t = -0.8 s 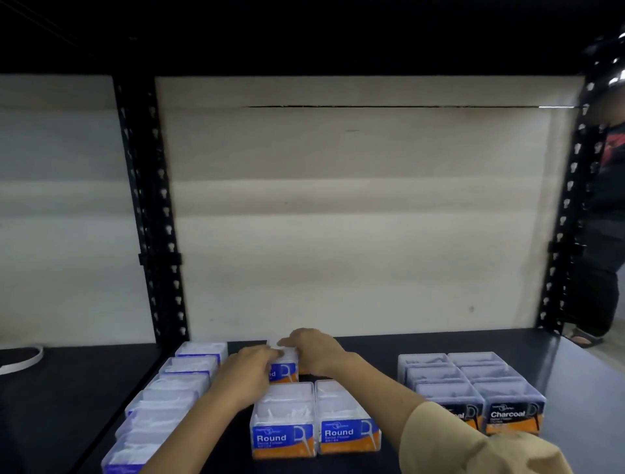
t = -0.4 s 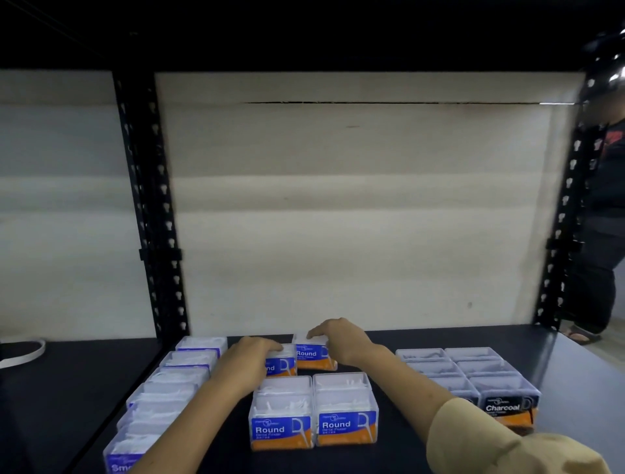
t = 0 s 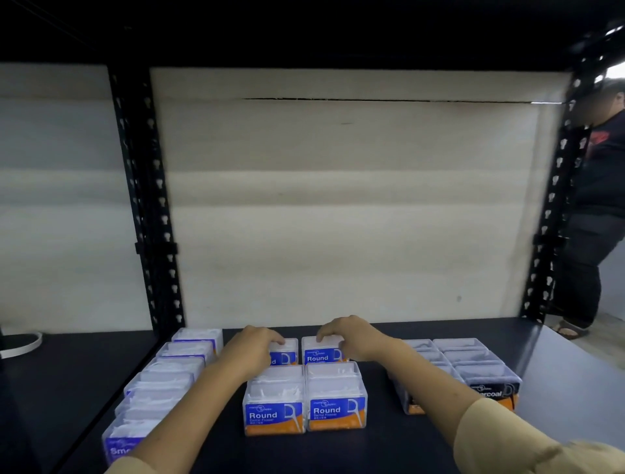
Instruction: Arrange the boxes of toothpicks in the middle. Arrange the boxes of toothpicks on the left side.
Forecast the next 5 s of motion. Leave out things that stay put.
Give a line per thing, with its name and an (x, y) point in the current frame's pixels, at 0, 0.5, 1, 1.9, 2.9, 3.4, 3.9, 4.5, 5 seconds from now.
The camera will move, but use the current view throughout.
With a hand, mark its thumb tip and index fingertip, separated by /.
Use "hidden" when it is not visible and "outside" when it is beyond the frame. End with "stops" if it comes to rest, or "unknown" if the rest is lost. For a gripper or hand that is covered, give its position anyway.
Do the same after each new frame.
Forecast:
Round toothpick box, blue and orange label: (277, 356) (281, 361) (283, 359) (297, 351) (280, 356) stops
Round toothpick box, blue and orange label: (323, 353) (329, 358) (325, 358) (336, 350) stops
pair of Round toothpick boxes: (274, 402) (274, 402) (278, 402) (297, 389) (282, 391) stops
pair of Smooth toothpick boxes: (140, 430) (140, 430) (140, 430) (140, 430) (155, 439) (154, 443) (141, 432) (135, 421) (146, 412)
pair of Smooth toothpick boxes: (164, 382) (164, 382) (164, 382) (164, 382) (163, 382) (168, 386) (208, 391) (214, 392) (211, 407)
left hand: (265, 350)/(285, 334) (274, 349)/(290, 343) (279, 434)/(278, 339) (300, 414)/(297, 337) (159, 418)/(166, 380) (169, 439)/(178, 381) (140, 444)/(166, 381) (129, 445)/(151, 371) (151, 422)/(169, 361)
right hand: (336, 354)/(317, 337) (351, 351)/(324, 351) (313, 428)/(321, 344) (337, 412)/(333, 341) (180, 376)/(171, 354) (118, 384)/(132, 374) (208, 394)/(181, 368) (208, 408)/(210, 354) (207, 424)/(202, 365)

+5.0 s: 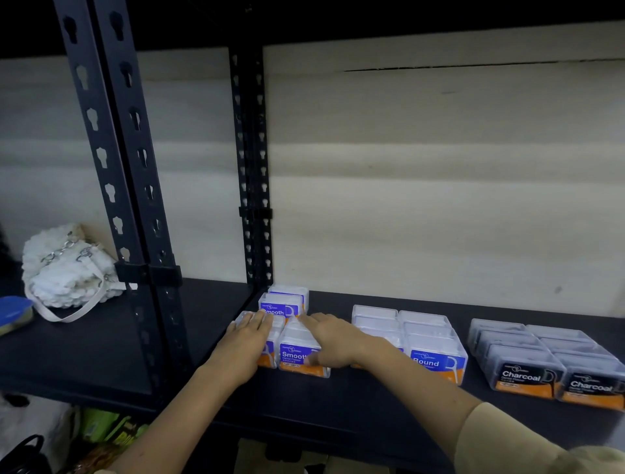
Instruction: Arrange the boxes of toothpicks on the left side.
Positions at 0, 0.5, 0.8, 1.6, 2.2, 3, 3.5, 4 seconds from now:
pair of Smooth toothpick boxes: (257, 342) (257, 344) (259, 345) (259, 345) (259, 345) (263, 337) (260, 328) (259, 327)
pair of Smooth toothpick boxes: (305, 349) (306, 351) (307, 350) (307, 350) (307, 350) (301, 340) (297, 331) (297, 330)
Smooth toothpick box, purple and orange label: (280, 308) (280, 308) (284, 306) (270, 308) (270, 312) (270, 306) (267, 299) (267, 298)
Smooth toothpick box, purple and orange label: (289, 293) (289, 293) (289, 292) (310, 308) (311, 314) (308, 308) (304, 301) (304, 301)
left hand: (262, 350)/(273, 305) (268, 327)/(280, 298) (290, 306)/(293, 293) (281, 297)/(283, 298) (287, 293)/(282, 303) (249, 352)/(272, 292) (248, 342)/(271, 285) (252, 341)/(273, 286)
right hand: (305, 360)/(299, 312) (294, 323)/(296, 304) (299, 299)/(288, 277) (321, 306)/(305, 294) (309, 314)/(300, 304) (301, 364)/(306, 301) (292, 350)/(302, 296) (294, 352)/(301, 295)

